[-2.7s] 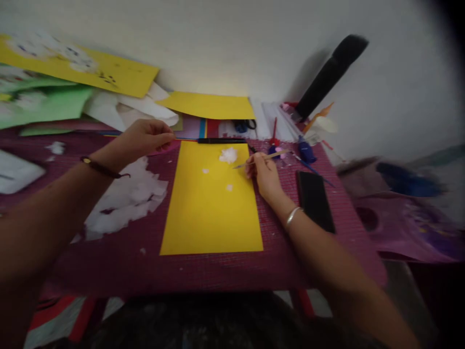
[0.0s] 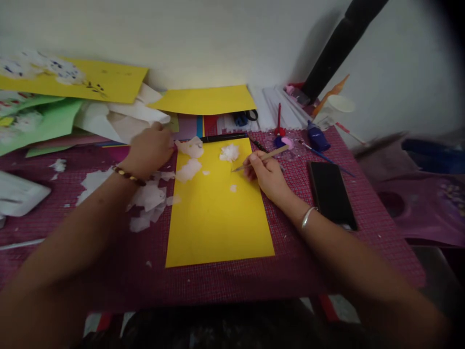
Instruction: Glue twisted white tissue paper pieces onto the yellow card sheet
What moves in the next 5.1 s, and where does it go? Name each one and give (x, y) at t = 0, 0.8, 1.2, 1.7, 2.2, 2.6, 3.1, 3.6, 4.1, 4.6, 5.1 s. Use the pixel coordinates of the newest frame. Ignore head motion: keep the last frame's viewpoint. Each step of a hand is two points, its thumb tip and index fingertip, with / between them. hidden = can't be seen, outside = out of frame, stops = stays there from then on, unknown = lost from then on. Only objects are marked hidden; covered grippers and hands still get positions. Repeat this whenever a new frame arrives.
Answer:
small white tissue piece: hidden hidden hidden (236, 159) (238, 161) (212, 131) (213, 139) (213, 139) (221, 149) (226, 155) (229, 160)
left hand: (178, 149)/(177, 146) (168, 154)/(167, 152) (167, 144)/(166, 146) (232, 164)/(227, 165) (248, 158)/(238, 162) (212, 128)/(205, 130) (215, 140)/(209, 137) (212, 139)/(209, 136) (219, 148)/(214, 147) (223, 155)/(219, 155) (228, 156)/(226, 159)
right hand: (247, 150)/(245, 166) (245, 151)/(243, 166) (244, 152)/(243, 165) (244, 151)/(237, 165) (236, 157)/(244, 163) (247, 149)/(246, 154) (249, 147)/(246, 158) (245, 153)/(241, 158) (247, 149)/(242, 155) (247, 149)/(241, 154) (247, 148)/(240, 158)

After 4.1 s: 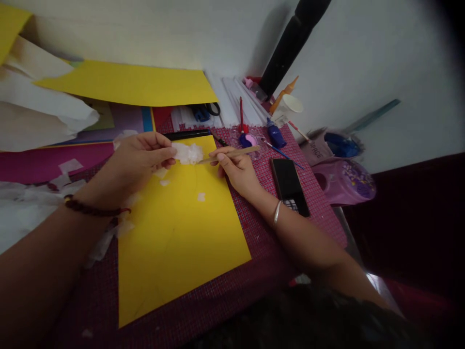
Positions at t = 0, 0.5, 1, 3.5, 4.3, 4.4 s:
small white tissue piece: (181, 152) (188, 159) (193, 164) hidden hidden hidden
left hand: (178, 151)/(171, 151) (184, 159)/(179, 159) (191, 160)/(188, 163) unknown

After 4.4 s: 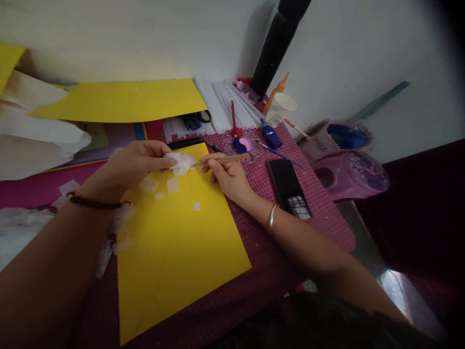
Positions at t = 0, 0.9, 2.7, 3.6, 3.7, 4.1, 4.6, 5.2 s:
thin wooden stick: (222, 160) (222, 161) (222, 160) (216, 164) (216, 165) (215, 172) (221, 165) (216, 171)
small white tissue piece: (174, 160) (192, 168) hidden hidden hidden hidden hidden hidden
left hand: (178, 164)/(170, 163) (189, 171)/(182, 177) (160, 170)/(161, 162) (148, 183)/(149, 178) (147, 183)/(149, 177) (149, 185)/(149, 180) (151, 185)/(145, 184) unknown
right hand: (206, 158)/(198, 165) (207, 157)/(199, 165) (206, 157)/(205, 169) (199, 164)/(195, 172) (198, 166)/(194, 173) (200, 171)/(192, 175) (202, 163)/(198, 172) (198, 171)/(192, 173)

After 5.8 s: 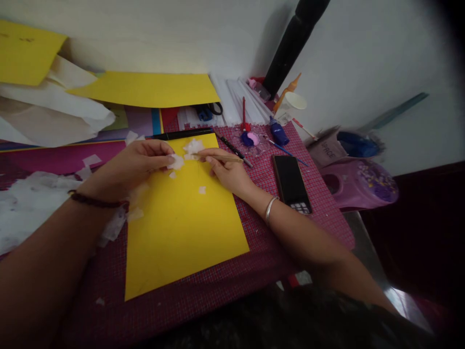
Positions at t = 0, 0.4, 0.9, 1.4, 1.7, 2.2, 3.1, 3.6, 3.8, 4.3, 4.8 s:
thin wooden stick: (220, 158) (221, 157) (222, 158) (221, 155) (227, 154) (228, 154) (220, 159) (212, 164) (211, 163) (226, 159) (229, 152)
small white tissue piece: (175, 162) (171, 167) (172, 160) (188, 161) (188, 163) (189, 162) (190, 161) (190, 157) (192, 158) (167, 137) (187, 160)
left hand: (179, 162)/(173, 161) (172, 165)/(173, 154) (175, 161)/(172, 153) (191, 158)/(189, 158) (190, 159)/(189, 154) (190, 156)/(187, 155) (192, 154)/(192, 153) (191, 160)/(190, 156) (192, 159)/(191, 160) (175, 133)/(164, 130) (192, 156)/(188, 156)
right hand: (204, 157)/(196, 157) (205, 154)/(198, 153) (204, 156)/(196, 156) (207, 152)/(200, 151) (209, 150)/(203, 152) (211, 148)/(208, 152) (205, 159)/(198, 160) (205, 164)/(195, 164) (204, 163)/(195, 163) (209, 156)/(204, 160) (213, 148)/(210, 155)

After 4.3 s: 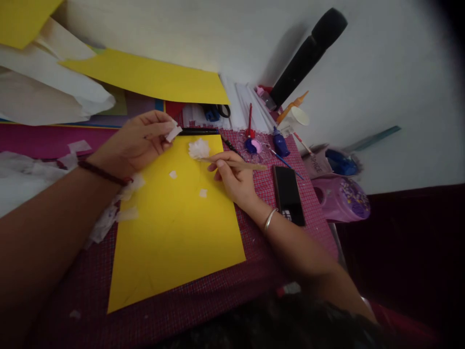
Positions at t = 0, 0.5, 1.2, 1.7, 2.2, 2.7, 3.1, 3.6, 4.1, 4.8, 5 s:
thin wooden stick: (232, 164) (236, 157) (232, 159) (234, 160) (226, 164) (230, 161) (229, 160) (236, 151) (241, 151) (229, 158) (229, 156)
small white tissue piece: (173, 133) (191, 160) (202, 155) (200, 157) (197, 158) (197, 155) hidden hidden hidden hidden hidden
left hand: (182, 130)/(170, 125) (198, 156)/(192, 156) (202, 152)/(197, 159) (200, 157)/(200, 156) (196, 148)/(195, 148) (196, 149)/(195, 150) (187, 141)/(187, 141) (182, 165)/(181, 158) (167, 166)/(170, 157) (174, 175)/(166, 176) (179, 166)/(172, 169)
right hand: (216, 159)/(208, 161) (220, 151)/(215, 157) (217, 154)/(213, 162) (218, 154)/(213, 160) (212, 161)/(204, 162) (215, 159)/(206, 159) (212, 157)/(205, 161) (221, 143)/(213, 153) (227, 141)/(220, 152) (213, 152)/(206, 155) (212, 153)/(206, 156)

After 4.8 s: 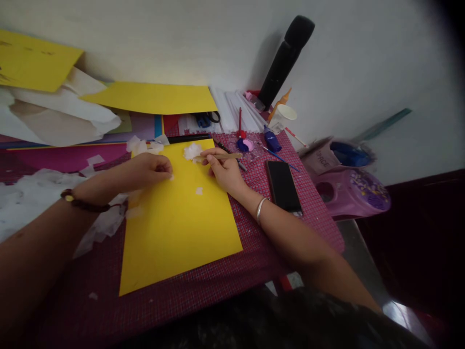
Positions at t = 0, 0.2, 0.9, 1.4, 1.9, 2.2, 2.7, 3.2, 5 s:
small white tissue piece: hidden hidden hidden (136, 186) (132, 189) (125, 170) (164, 166) (188, 163) hidden
left hand: (172, 177)/(166, 179) (176, 168)/(171, 172) (173, 173)/(171, 172) (131, 188)/(117, 193) (120, 194)/(111, 187) (130, 179)/(133, 169) (167, 166)/(162, 169) (184, 163)/(179, 164) unknown

